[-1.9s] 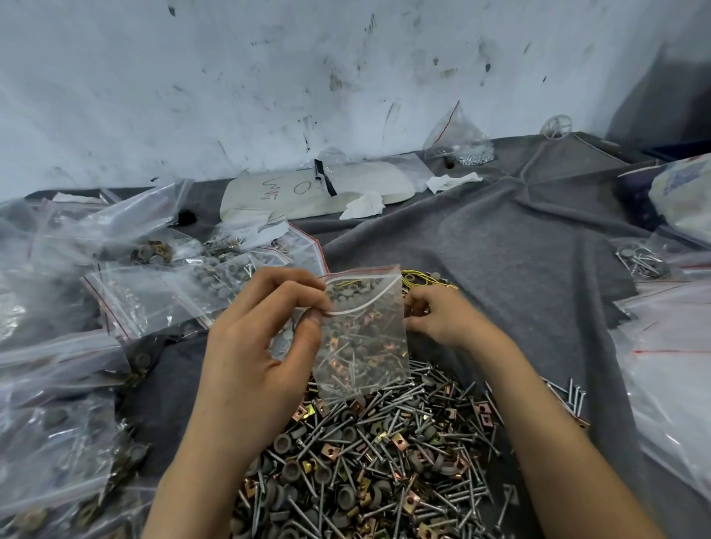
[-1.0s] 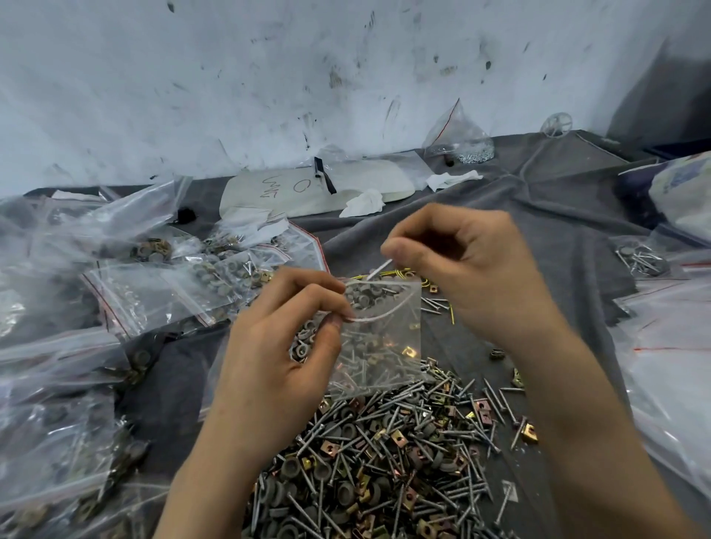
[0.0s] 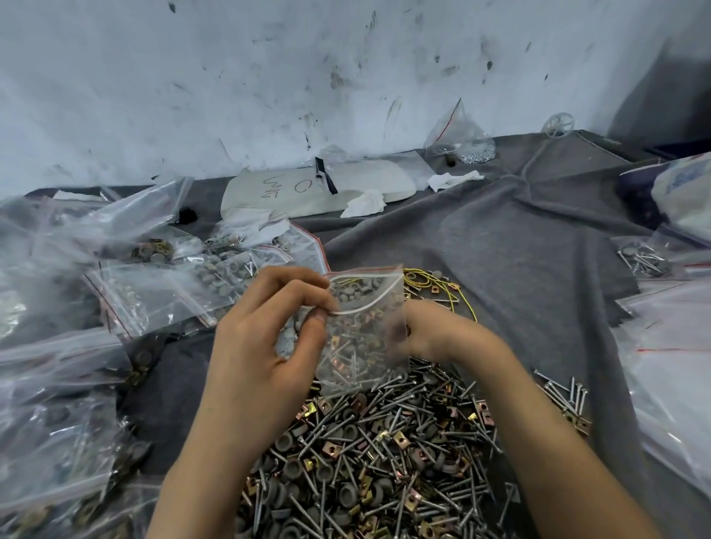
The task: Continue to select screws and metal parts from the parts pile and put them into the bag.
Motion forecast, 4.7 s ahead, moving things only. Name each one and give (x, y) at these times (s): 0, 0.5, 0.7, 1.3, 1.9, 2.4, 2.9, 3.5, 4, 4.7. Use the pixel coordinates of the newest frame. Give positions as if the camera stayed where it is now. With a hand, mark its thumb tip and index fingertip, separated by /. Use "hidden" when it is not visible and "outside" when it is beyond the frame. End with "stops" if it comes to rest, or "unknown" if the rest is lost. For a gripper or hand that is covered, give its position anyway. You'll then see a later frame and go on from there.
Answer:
clear zip bag of parts: (361, 331) (337, 330) (336, 330) (347, 328) (364, 329) (363, 329) (373, 333) (354, 328) (357, 330) (346, 323)
left hand: (323, 308)/(337, 312) (301, 308)/(312, 301) (300, 307)/(311, 301) (312, 302)/(322, 302) (330, 309)/(344, 310) (328, 311)/(343, 310) (342, 312)/(356, 313) (322, 307)/(336, 307) (324, 309)/(340, 310) (307, 304)/(322, 303)
right hand: (385, 362)/(390, 356) (388, 357)/(379, 346) (376, 367)/(372, 355) (386, 270)/(386, 259) (402, 268)/(391, 262) (419, 327)/(411, 327) (372, 262)/(362, 249) (415, 342)/(401, 340) (411, 275)/(408, 266) (401, 336)/(401, 333)

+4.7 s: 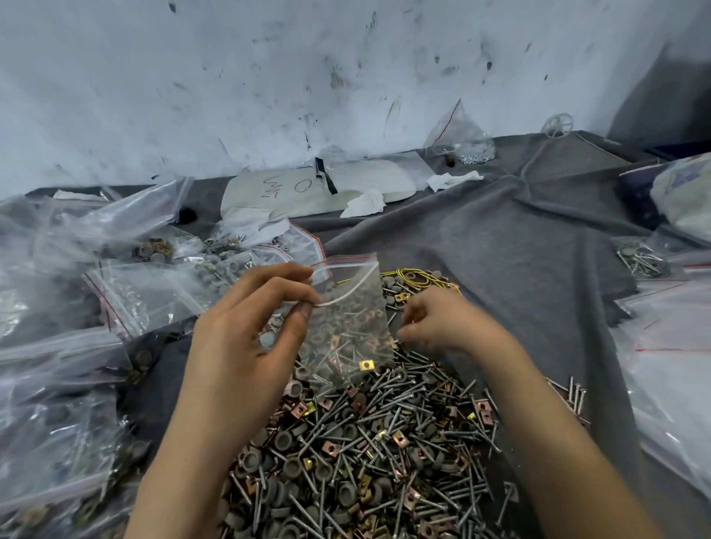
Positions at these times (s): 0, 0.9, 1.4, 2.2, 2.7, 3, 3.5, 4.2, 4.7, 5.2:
clear zip bag of parts: (345, 322) (353, 326) (361, 332) (344, 318) (363, 330) (364, 329) (355, 327) (358, 328) (358, 330) (350, 333)
left hand: (307, 304)/(321, 303) (321, 307)/(335, 308) (334, 307)/(347, 310) (308, 298)/(322, 297) (336, 308)/(348, 309) (337, 308)/(351, 310) (323, 307)/(337, 307) (327, 309)/(342, 308) (327, 308)/(342, 309) (319, 307)/(336, 307)
right hand: (401, 336)/(400, 332) (399, 239)/(392, 227) (382, 250)/(379, 249) (413, 388)/(417, 376) (398, 231)/(397, 222) (399, 228)/(388, 223) (384, 343)/(382, 331) (402, 249)/(409, 236) (405, 249)/(398, 247) (379, 330)/(379, 322)

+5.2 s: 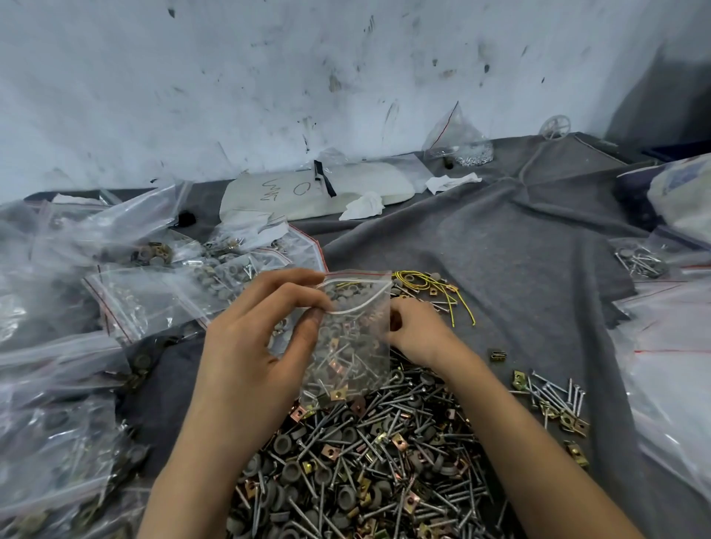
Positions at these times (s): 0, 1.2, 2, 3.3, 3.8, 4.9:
right hand: (378, 333)/(378, 324) (376, 335)/(369, 336) (381, 305)/(386, 295) (357, 342)/(360, 341) (360, 264)/(361, 258) (387, 381)/(380, 369)

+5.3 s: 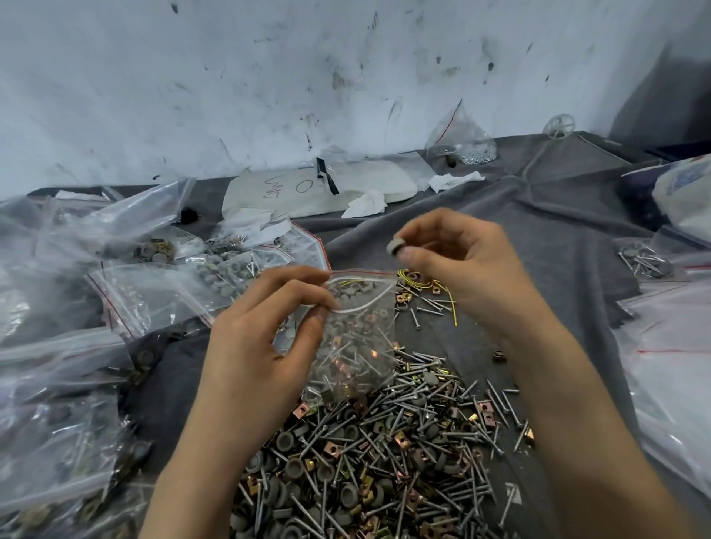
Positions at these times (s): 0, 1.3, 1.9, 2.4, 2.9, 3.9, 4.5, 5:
right hand: (391, 256)/(398, 244) (374, 344)/(375, 337) (379, 298)/(372, 289) (393, 242)/(386, 242) (378, 331)/(380, 327) (381, 312)/(376, 307) (377, 291)/(375, 280) (381, 244)/(378, 247)

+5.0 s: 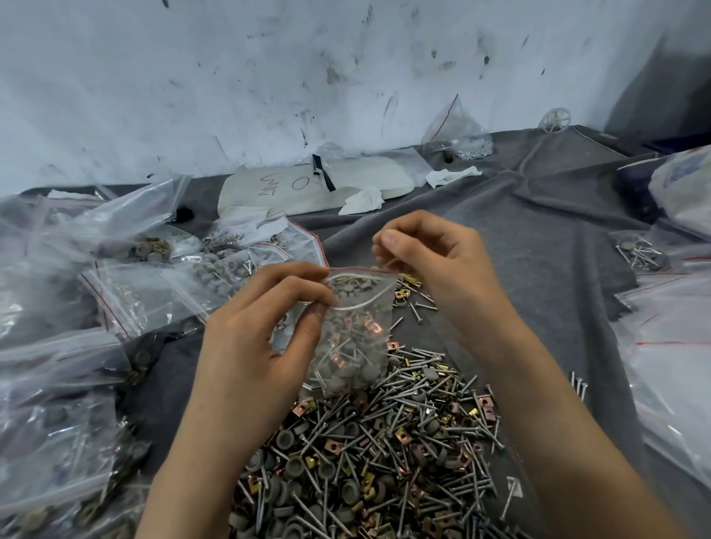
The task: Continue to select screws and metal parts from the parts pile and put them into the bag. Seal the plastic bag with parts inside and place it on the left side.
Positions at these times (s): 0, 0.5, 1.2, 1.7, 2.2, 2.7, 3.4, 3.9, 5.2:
clear zip bag of parts: (351, 332) (347, 332) (347, 332) (343, 331) (344, 331) (341, 346) (344, 355) (350, 358) (350, 364)
left hand: (322, 305)/(338, 306) (318, 303)/(333, 304) (317, 305)/(335, 305) (315, 300)/(328, 303) (314, 303)/(329, 306) (323, 312)/(317, 240) (339, 318)/(331, 230) (345, 323)/(347, 246) (349, 325)/(340, 343)
right hand: (379, 240)/(376, 242) (360, 349)/(362, 348) (377, 248)/(372, 239) (347, 346)/(348, 349) (362, 273)/(365, 261) (352, 312)/(348, 292) (339, 321)/(334, 312) (345, 318)/(351, 312) (351, 320)/(376, 323)

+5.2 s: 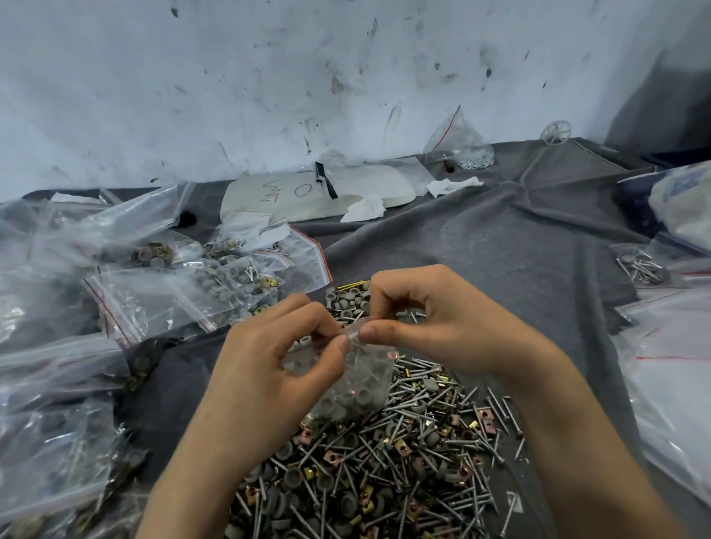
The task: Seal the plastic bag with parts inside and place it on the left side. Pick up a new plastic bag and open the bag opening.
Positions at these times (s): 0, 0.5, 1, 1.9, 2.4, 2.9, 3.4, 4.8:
clear zip bag of parts: (351, 376) (355, 380) (369, 394) (205, 277) (221, 306) stops
empty clear zip bag: hidden hidden hidden hidden (696, 407) (564, 314) (370, 389) (393, 432)
left hand: (351, 336)/(342, 355) (350, 336)/(347, 353) (380, 352)/(309, 382) (228, 274)/(134, 224) (433, 325)/(345, 201) (384, 419)/(377, 364) (340, 428)/(329, 376) (343, 458)/(379, 474)
right hand: (353, 331)/(378, 334) (349, 333)/(385, 338) (370, 333)/(426, 334) (436, 268)/(448, 294) (590, 399)/(633, 368) (507, 374)/(517, 305) (390, 462)/(355, 419) (434, 403)/(424, 376)

